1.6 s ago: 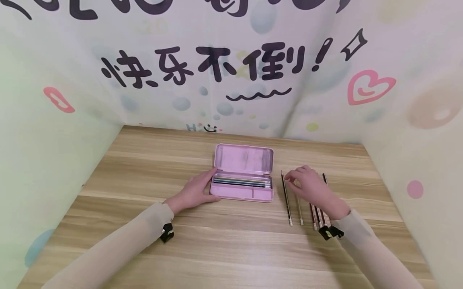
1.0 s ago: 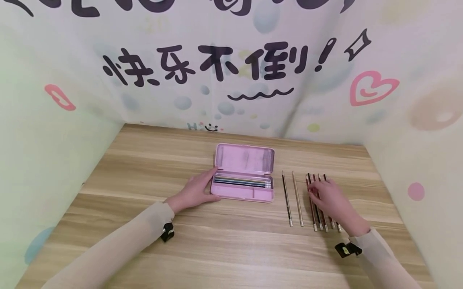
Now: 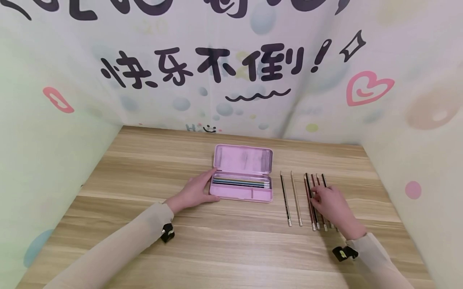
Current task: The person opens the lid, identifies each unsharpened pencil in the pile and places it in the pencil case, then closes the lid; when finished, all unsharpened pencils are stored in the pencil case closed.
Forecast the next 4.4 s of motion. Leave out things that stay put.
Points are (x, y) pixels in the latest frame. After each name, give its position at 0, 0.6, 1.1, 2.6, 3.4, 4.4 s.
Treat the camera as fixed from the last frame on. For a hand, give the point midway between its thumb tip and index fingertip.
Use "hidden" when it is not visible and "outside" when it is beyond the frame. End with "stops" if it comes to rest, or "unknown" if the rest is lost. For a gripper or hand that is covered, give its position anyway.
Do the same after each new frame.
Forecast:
black unsharpened pencil: (313, 201) (313, 199) (310, 193) (260, 174) (243, 175) (243, 179)
right hand: (310, 196) (311, 196) (309, 190) (260, 176) (246, 177) (251, 176)

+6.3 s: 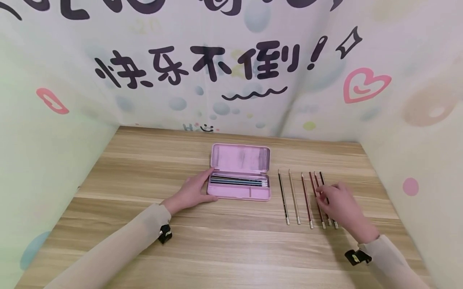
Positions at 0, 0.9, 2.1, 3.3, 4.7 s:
red unsharpened pencil: (317, 200) (316, 200) (300, 189) (259, 175) (240, 174)
right hand: (315, 195) (314, 200) (299, 191) (265, 181) (252, 175)

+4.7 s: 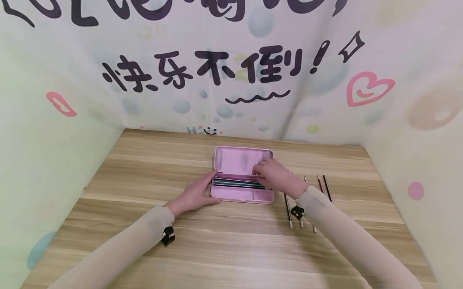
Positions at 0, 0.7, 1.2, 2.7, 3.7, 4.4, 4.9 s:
dark blue unsharpened pencil: (331, 203) (331, 203) (331, 203) (334, 201) (299, 182) (278, 178) (245, 178)
right hand: (255, 177) (275, 181) (296, 184) (334, 204) (302, 187) (284, 182) (264, 181)

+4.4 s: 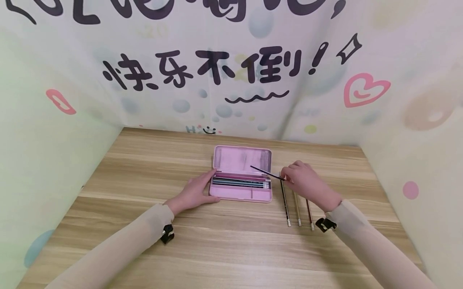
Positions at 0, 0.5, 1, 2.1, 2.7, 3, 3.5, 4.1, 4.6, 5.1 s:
pink pencil case: (242, 175) (242, 175) (242, 175) (242, 175) (242, 175) (241, 175) (241, 175) (241, 176) (241, 182) (241, 185)
dark blue unsharpened pencil: (276, 177) (244, 177) (242, 179) (242, 178) (241, 179) hidden hidden hidden hidden hidden
right hand: (283, 181) (263, 180) (254, 181) (248, 176) (269, 159) (270, 150) (271, 151) (271, 154) (270, 169) (267, 185)

